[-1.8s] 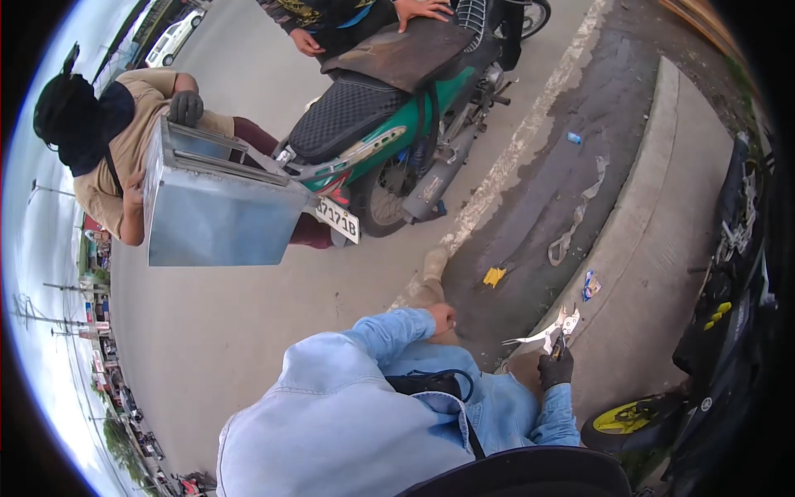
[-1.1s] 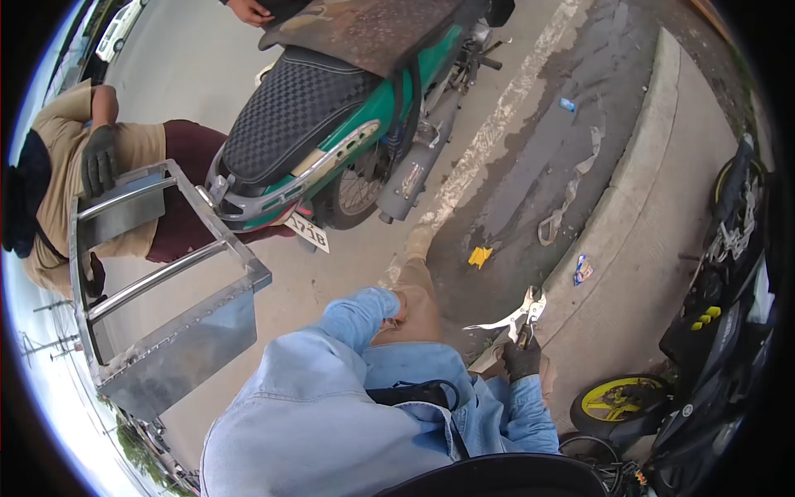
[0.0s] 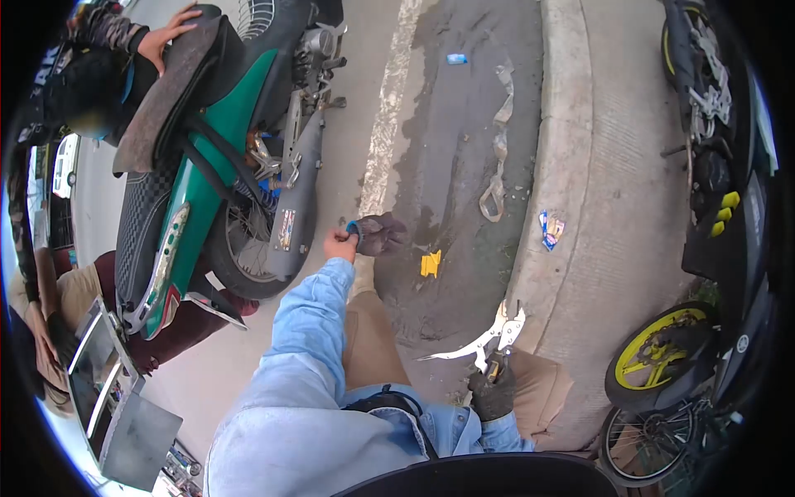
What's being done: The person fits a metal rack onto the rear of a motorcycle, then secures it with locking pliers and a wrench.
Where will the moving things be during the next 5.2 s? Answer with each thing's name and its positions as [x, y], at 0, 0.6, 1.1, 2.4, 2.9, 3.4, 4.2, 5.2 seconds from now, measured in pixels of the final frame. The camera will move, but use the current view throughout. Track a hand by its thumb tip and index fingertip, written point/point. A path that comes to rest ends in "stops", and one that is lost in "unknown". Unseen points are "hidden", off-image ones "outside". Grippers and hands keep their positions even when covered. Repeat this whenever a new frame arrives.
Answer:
silver locking pliers: [494, 335] [662, 404] hidden [677, 176] [703, 168] [672, 132] [688, 115] [699, 182]
locking pliers with black and yellow grip: [499, 358] [674, 384] hidden [687, 172] [714, 162] [681, 119] [696, 105] [708, 168]
dark work glove: [379, 234] [650, 451] hidden hidden hidden hidden hidden hidden
left hand: [356, 236]/[347, 232] [653, 440]/[656, 423] [570, 396]/[564, 385] unknown
right hand: [479, 377]/[488, 365] [628, 431]/[620, 422] [687, 333]/[674, 329] [688, 229]/[678, 221] [698, 240]/[687, 217] [686, 176]/[678, 163] [707, 156]/[696, 138] [713, 227]/[705, 195]

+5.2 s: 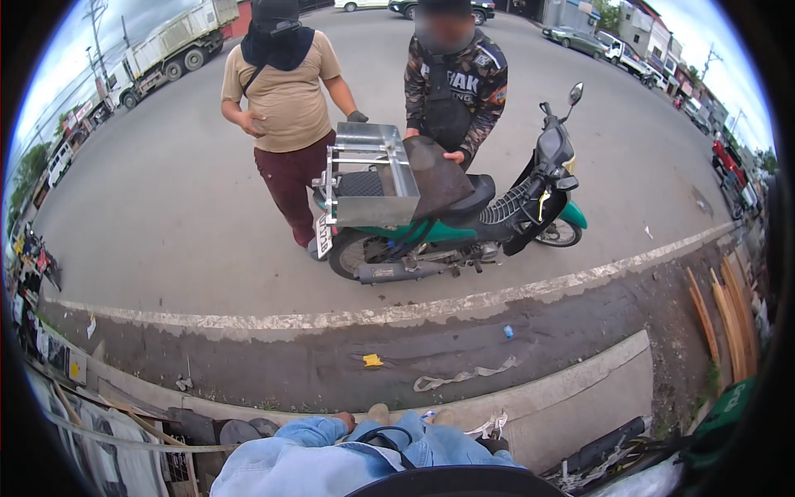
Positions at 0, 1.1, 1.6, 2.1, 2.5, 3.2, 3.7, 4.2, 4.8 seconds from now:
silver locking pliers: [489, 427] [499, 423] [497, 414] [491, 414] [486, 410] [464, 404] [380, 378] [403, 387] [424, 380]
locking pliers with black and yellow grip: [498, 429] hidden hidden hidden hidden [475, 404] [392, 382] [414, 386] [440, 378]
left hand: [356, 426]/[355, 424] [373, 410]/[370, 407] [364, 414]/[364, 411] [362, 416]/[360, 414] [355, 419]/[355, 416] [347, 420]/[345, 418] [394, 412]/[395, 405] [410, 415]/[410, 410] [403, 408]/[402, 407]
right hand: [477, 440]/[488, 439] [484, 435]/[492, 437] [482, 430]/[489, 430] [477, 427]/[485, 426] [473, 426]/[482, 425] [454, 422]/[466, 418] [394, 410]/[398, 395] [411, 412]/[411, 399] [419, 411]/[425, 403]

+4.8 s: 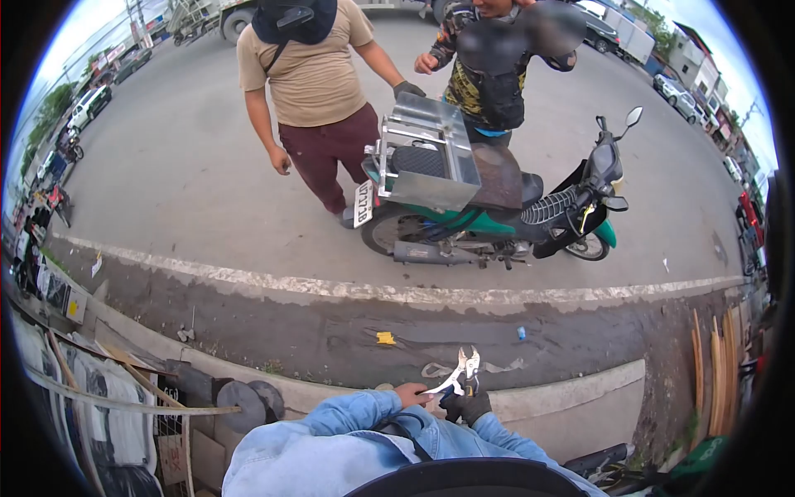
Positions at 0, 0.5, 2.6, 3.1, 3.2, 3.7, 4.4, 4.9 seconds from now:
silver locking pliers: [457, 374] [485, 406] [495, 253] [464, 428] [466, 418] [481, 353] [493, 422] [466, 392]
locking pliers with black and yellow grip: [472, 374] [496, 407] [338, 250] [327, 377] [327, 375] [329, 363] [315, 405] [358, 381]
dark work glove: hidden hidden [336, 299] [329, 403] [330, 403] [340, 403] [348, 405] [353, 406]
left hand: [433, 399]/[429, 398] [408, 374]/[413, 363] [339, 271]/[334, 277] [330, 393]/[323, 389] [325, 411]/[318, 407] [341, 382]/[333, 383] [342, 397]/[334, 387] [359, 401]/[350, 397]
right hand: [447, 404]/[452, 397] [472, 424]/[482, 421] [480, 270]/[478, 276] [451, 420]/[456, 419] [459, 426]/[464, 423] [471, 368]/[473, 370] [480, 442]/[483, 437] [460, 402]/[461, 405]

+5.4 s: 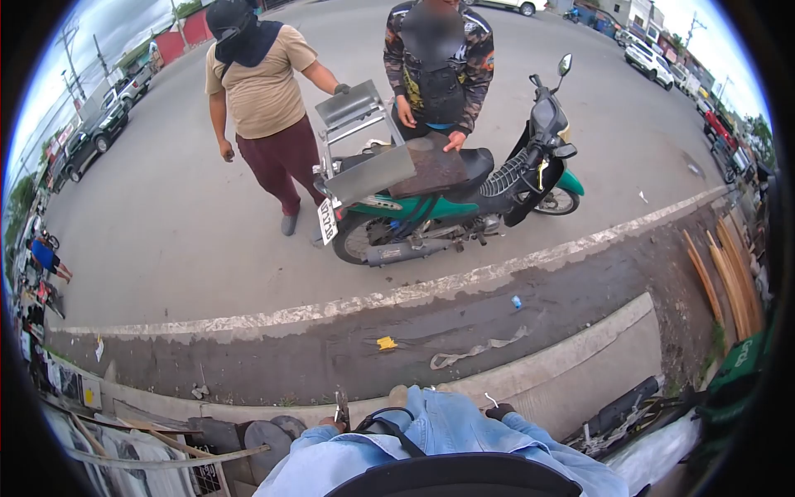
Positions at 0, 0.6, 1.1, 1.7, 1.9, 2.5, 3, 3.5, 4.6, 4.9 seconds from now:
silver locking pliers: [492, 401] [474, 380] [481, 384] [478, 379] [477, 380] [475, 381] [472, 379] [468, 365] [478, 369] [478, 369]
locking pliers with black and yellow grip: [342, 408] [361, 403] [356, 402] [358, 404] [356, 408] [360, 414] [363, 418] [366, 425] [371, 414] [371, 414]
dark work glove: [343, 424] [359, 422] [355, 419] [356, 425] [355, 428] [361, 437] [366, 444] [368, 444] hidden hidden
left hand: [345, 423]/[338, 421] [364, 420]/[357, 418] [358, 418]/[352, 417] stops
right hand: [486, 412]/[491, 415] [471, 395]/[473, 395] [479, 406]/[479, 402] [479, 402]/[476, 395] [479, 401]/[477, 396] [476, 391]/[480, 393] [473, 387]/[479, 387] [471, 375]/[475, 374] [481, 380]/[485, 382] [480, 380]/[484, 382]

